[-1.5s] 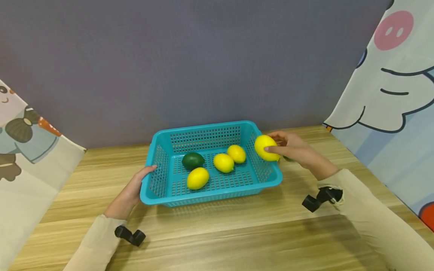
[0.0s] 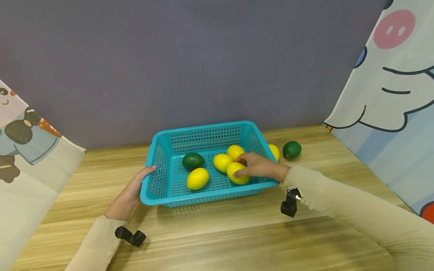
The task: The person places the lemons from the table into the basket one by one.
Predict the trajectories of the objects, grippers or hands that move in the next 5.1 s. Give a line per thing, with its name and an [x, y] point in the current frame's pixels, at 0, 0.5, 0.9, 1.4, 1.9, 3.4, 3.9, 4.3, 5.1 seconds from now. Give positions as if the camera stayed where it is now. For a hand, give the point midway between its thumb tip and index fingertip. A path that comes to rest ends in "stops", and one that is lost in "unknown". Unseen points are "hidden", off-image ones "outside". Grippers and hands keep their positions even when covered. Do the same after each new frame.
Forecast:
yellow lemon: [238, 173] [239, 178] [239, 180] stops
right hand: [237, 169] [237, 176] [237, 178] [237, 179] [238, 178] [268, 137] [277, 139] [276, 145] [269, 148]

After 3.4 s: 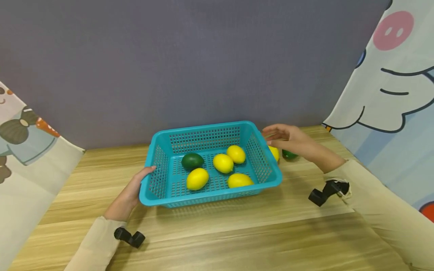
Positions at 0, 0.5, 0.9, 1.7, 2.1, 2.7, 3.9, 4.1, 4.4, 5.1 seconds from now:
yellow lemon: [273, 154] [273, 154] [273, 154] [271, 152] hidden hidden [276, 139] [276, 137] [277, 132] [263, 124]
right hand: [268, 137] [277, 139] [276, 145] [269, 148] [266, 147] [267, 148] [277, 138] [278, 135] [278, 130] [264, 121]

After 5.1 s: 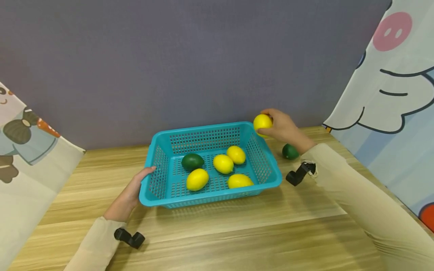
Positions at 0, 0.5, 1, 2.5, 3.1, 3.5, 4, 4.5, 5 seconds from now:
yellow lemon: [263, 124] [252, 124] [235, 130] [208, 142] [203, 149] [204, 152] [205, 155] stops
right hand: [264, 121] [251, 120] [233, 126] [205, 139] [200, 146] [201, 150] [201, 152] [201, 152] [202, 146]

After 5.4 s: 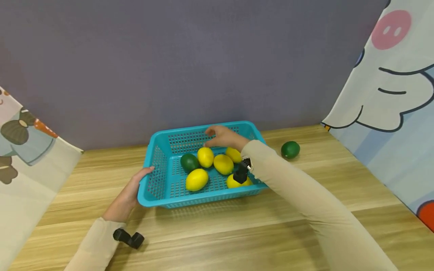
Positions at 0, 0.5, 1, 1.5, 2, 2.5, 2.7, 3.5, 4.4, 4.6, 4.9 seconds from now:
right hand: [205, 139] [211, 136] [219, 135] [237, 132] [259, 130] [280, 132] [285, 135] [291, 144] [290, 145] [288, 141] [283, 137]

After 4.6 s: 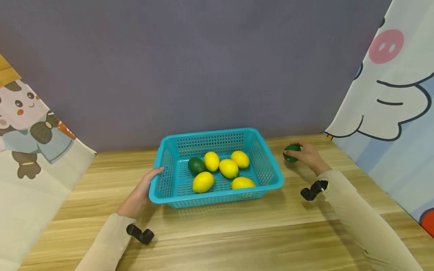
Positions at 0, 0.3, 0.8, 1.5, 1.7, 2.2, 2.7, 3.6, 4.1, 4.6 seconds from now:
dark green lime: [292, 153] [286, 148] [276, 141] [259, 142] [256, 144] [244, 153] [240, 163] [224, 171] [219, 178] [220, 183]
right hand: [291, 147] [285, 143] [276, 135] [259, 138] [254, 139] [241, 150] [235, 160] [219, 173] [215, 182] [217, 187]

